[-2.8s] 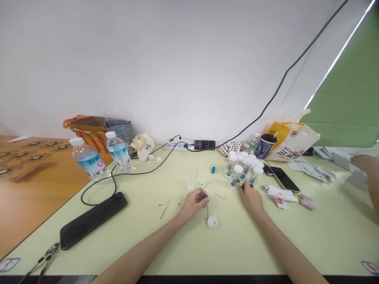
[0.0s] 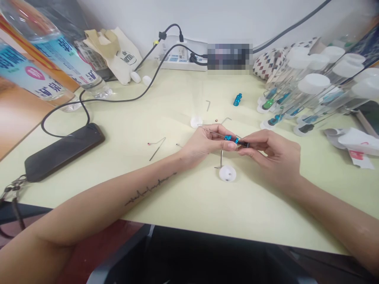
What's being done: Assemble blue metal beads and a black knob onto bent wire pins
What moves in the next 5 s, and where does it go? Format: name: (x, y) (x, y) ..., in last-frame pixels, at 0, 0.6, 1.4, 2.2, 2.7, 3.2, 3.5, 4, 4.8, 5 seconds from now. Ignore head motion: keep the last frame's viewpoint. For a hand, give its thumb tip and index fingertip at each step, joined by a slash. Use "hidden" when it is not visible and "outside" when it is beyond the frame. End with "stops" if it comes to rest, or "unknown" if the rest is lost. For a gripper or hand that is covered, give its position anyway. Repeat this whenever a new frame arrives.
left hand: (238, 147)/(234, 141) (236, 152)/(235, 143) (238, 147)/(235, 140) (242, 152)/(235, 144) (238, 144)/(232, 140) (241, 153)/(235, 143) (238, 144)/(232, 139) (241, 153)/(236, 144) stops
right hand: (243, 151)/(243, 144) (241, 151)/(242, 151) (242, 150)/(241, 141) (246, 147)/(241, 140) (240, 154)/(244, 141) (248, 147)/(241, 154) (241, 151)/(238, 142) (247, 149)/(243, 160) (241, 154)/(247, 153) (245, 151)/(245, 156)

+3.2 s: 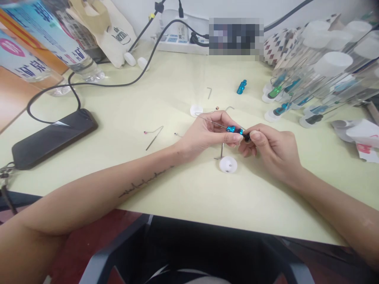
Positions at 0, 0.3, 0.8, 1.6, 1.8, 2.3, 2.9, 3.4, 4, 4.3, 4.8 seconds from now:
left hand: (245, 142)/(238, 132) (241, 132)/(235, 127) (245, 142)/(239, 133) (243, 143)/(239, 133) (243, 144)/(238, 133) (242, 140)/(238, 130) (242, 139)/(236, 130) (242, 141)/(238, 131) (243, 142)/(238, 132) (244, 143)/(236, 133) (243, 145)/(237, 134)
right hand: (252, 136)/(243, 144) (243, 141)/(241, 131) (250, 138)/(244, 151) (244, 143)/(249, 143) (248, 140)/(247, 146) (252, 133)/(244, 150) (241, 142)/(245, 136) (242, 141)/(243, 142) (242, 142)/(245, 140) (241, 143)/(246, 140) (251, 138)/(248, 153)

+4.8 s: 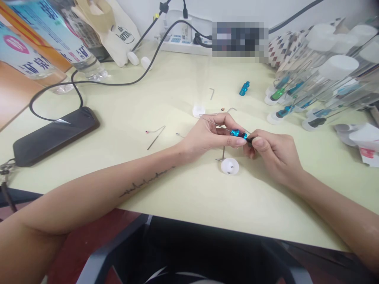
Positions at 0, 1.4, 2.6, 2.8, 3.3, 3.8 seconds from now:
right hand: (254, 140)/(250, 155) (244, 143)/(247, 136) (244, 145)/(248, 139) stops

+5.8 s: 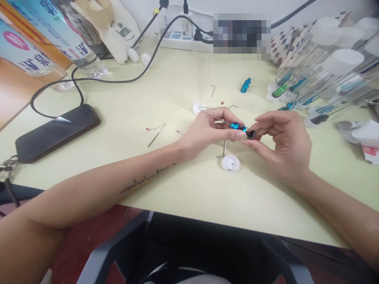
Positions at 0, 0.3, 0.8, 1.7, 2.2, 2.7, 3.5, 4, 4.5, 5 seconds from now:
right hand: (244, 143)/(258, 122) (252, 139)/(253, 122) (245, 140)/(248, 132) (248, 138)/(246, 141) (244, 141)/(249, 137) (243, 141)/(249, 136) (245, 141)/(248, 138) (244, 142)/(250, 130) (246, 141)/(250, 137) (251, 137)/(247, 144)

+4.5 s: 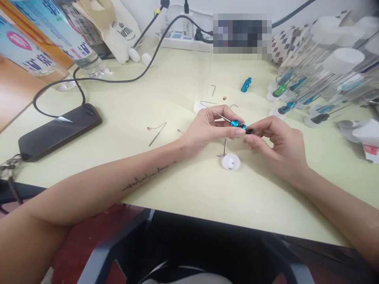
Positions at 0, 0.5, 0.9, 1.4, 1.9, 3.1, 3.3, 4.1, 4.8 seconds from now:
right hand: (246, 139)/(250, 136) (251, 136)/(247, 143) (245, 141)/(244, 143) (243, 141)/(247, 140) (254, 136)/(251, 151) (247, 139)/(250, 141) (246, 141)/(252, 138) (245, 140)/(249, 137) (255, 134)/(247, 138)

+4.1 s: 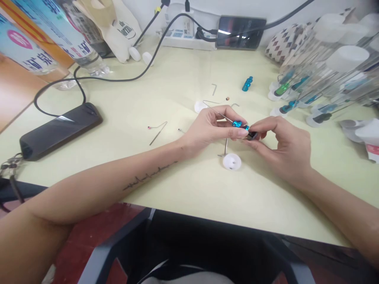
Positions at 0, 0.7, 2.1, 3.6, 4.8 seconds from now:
right hand: (247, 140)/(251, 136) (256, 133)/(248, 137) (250, 137)/(251, 140) (248, 140)/(252, 138) (247, 140)/(252, 137)

